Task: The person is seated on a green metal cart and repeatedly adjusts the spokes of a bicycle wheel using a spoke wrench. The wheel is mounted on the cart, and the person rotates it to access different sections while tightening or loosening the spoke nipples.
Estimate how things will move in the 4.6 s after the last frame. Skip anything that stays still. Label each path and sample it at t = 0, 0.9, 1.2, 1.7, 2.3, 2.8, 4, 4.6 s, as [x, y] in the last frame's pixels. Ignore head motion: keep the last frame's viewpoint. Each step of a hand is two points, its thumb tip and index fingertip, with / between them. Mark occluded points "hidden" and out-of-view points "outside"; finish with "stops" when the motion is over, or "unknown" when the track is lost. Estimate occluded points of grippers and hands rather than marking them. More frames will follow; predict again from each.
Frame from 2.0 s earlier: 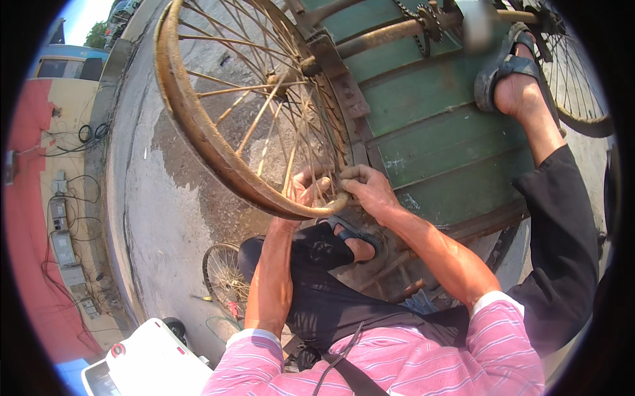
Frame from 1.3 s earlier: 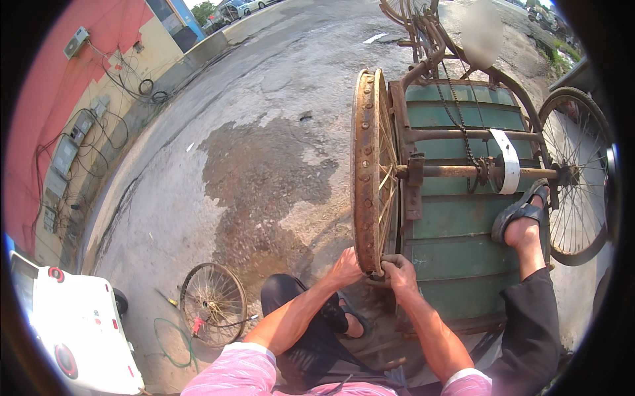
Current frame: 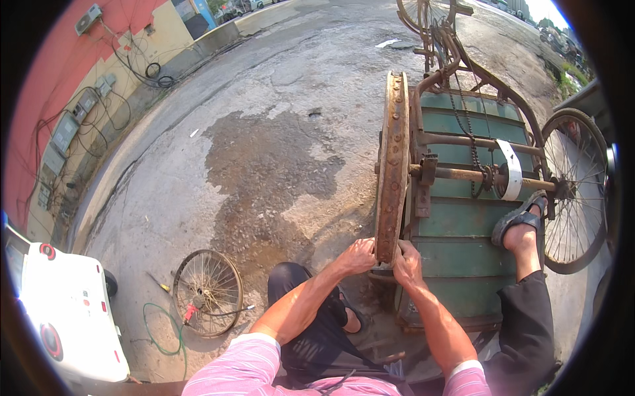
left hand: [379, 256]/[380, 248] [373, 225]/[378, 231] [375, 204]/[393, 214] [373, 210]/[392, 219] [392, 241]/[388, 237] [387, 249]/[390, 243] [383, 251]/[385, 250] [379, 251]/[381, 242]
right hand: [395, 244]/[393, 242] [392, 244]/[392, 249] [392, 245]/[392, 250] [394, 251]/[392, 257] [392, 254]/[392, 253] stops

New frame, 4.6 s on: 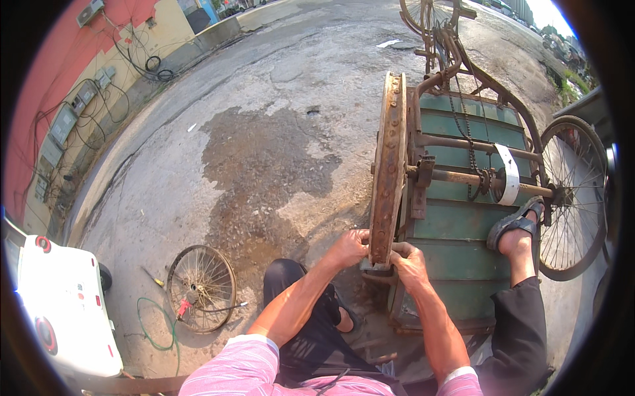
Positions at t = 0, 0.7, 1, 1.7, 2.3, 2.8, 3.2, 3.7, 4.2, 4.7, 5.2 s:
rusty tireless spoked wheel: [389, 169] [389, 169] [389, 169] [388, 170] [387, 169] [388, 170] [391, 169] [389, 167] [373, 173] [368, 168] [368, 168]
left hand: [374, 252]/[377, 242] [380, 255]/[386, 251] [380, 248]/[388, 243] [376, 254]/[377, 252] [374, 249]/[372, 247] [374, 249]/[374, 250] [365, 234]/[364, 236] [377, 250]/[375, 246] [373, 247]/[374, 239] [373, 247]/[375, 241] [369, 238]/[371, 243]

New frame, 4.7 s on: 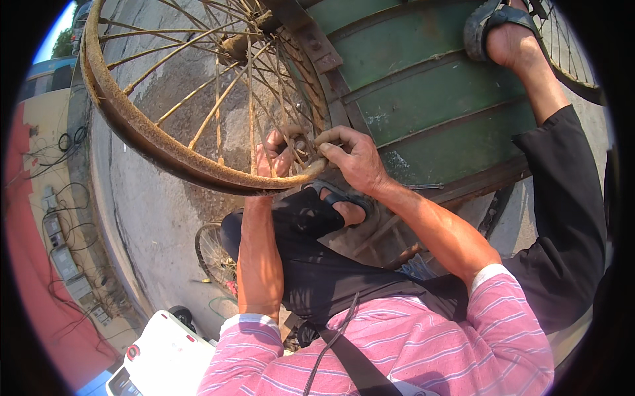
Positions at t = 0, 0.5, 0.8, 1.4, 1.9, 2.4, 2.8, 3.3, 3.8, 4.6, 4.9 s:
rusty tireless spoked wheel: [218, 64] [218, 64] [217, 66] [218, 67] [221, 63] [226, 54] [235, 45] [254, 34] [244, 43] [241, 44] [235, 48]
left hand: [300, 143]/[301, 130] [284, 139]/[302, 133] [297, 143]/[302, 131] [300, 153]/[306, 130] [312, 167]/[309, 122] [310, 164]/[312, 138] [314, 163]/[309, 132] [311, 156]/[311, 140] [316, 147]/[313, 131] [297, 137]/[298, 131] [289, 145]/[294, 137]
right hand: [323, 146]/[319, 142] [323, 143]/[319, 139] [324, 143]/[319, 139] [320, 142]/[319, 137] [309, 139]/[318, 129] [307, 137]/[303, 130] [306, 136]/[298, 134] [316, 132]/[329, 129] [312, 128]/[336, 137] [308, 139]/[316, 134] [299, 142]/[308, 139]

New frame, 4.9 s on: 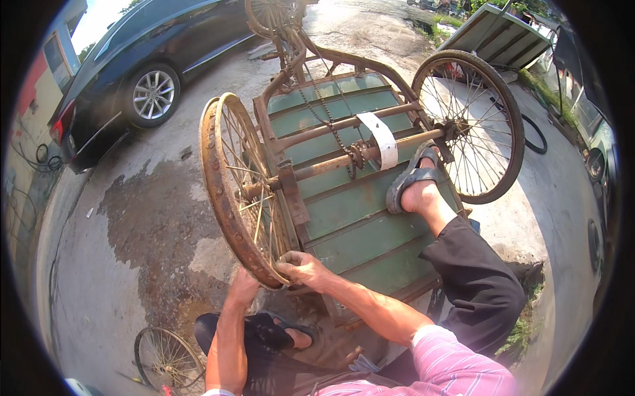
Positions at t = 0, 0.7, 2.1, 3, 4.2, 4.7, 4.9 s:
rusty tireless spoked wheel: [248, 191] [247, 190] [246, 191] [237, 196] stops
right hand: [276, 265]/[280, 266] [286, 263]/[291, 266] [280, 265]/[288, 271] [282, 263]/[286, 279] stops

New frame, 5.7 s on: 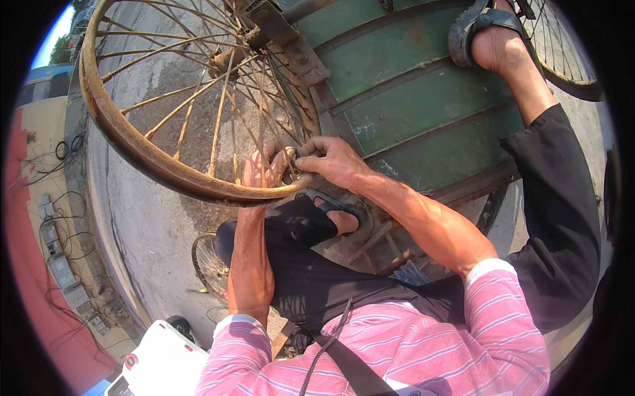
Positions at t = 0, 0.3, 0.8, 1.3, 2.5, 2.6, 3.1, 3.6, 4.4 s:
left hand: [288, 149]/[290, 155] [276, 135]/[280, 137] [255, 113]/[272, 120] [265, 122]/[278, 123] [279, 147]/[285, 145] [278, 148]/[285, 145] [287, 150]/[284, 156] [274, 150]/[278, 157] [296, 171]/[284, 143]
right hand: [298, 163]/[304, 160] [298, 164]/[304, 161] [299, 157]/[304, 160] [296, 153]/[306, 163] [296, 149]/[304, 158] [295, 149]/[303, 158] [295, 152]/[303, 158] [292, 156]/[300, 166] [295, 162]/[305, 164]

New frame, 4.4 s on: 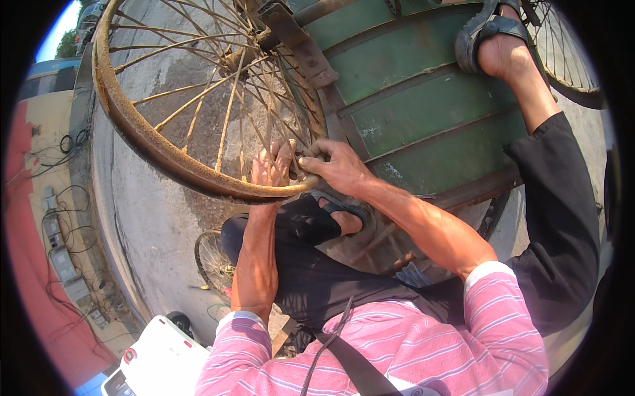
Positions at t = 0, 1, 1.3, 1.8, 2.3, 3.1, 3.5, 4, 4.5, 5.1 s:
rusty tireless spoked wheel: [220, 72] [220, 82] [220, 81] [221, 81] [219, 78] [226, 77] [225, 75] [233, 66] [244, 56] [244, 57]
left hand: [303, 171]/[292, 143] [254, 112]/[292, 116] [255, 110]/[294, 118] [256, 111]/[293, 115] [260, 114]/[293, 115] [260, 113]/[285, 117] [259, 109]/[289, 117] [283, 131]/[286, 116] [281, 127]/[286, 121] [285, 122]/[293, 113]
right hand: [303, 162]/[312, 165] [307, 161]/[317, 159] [299, 168]/[314, 163] [300, 166]/[312, 156] [297, 167]/[309, 158] [284, 175]/[309, 152] [297, 166]/[306, 165] [294, 168]/[306, 148] [294, 167]/[307, 152] [297, 161]/[303, 158]

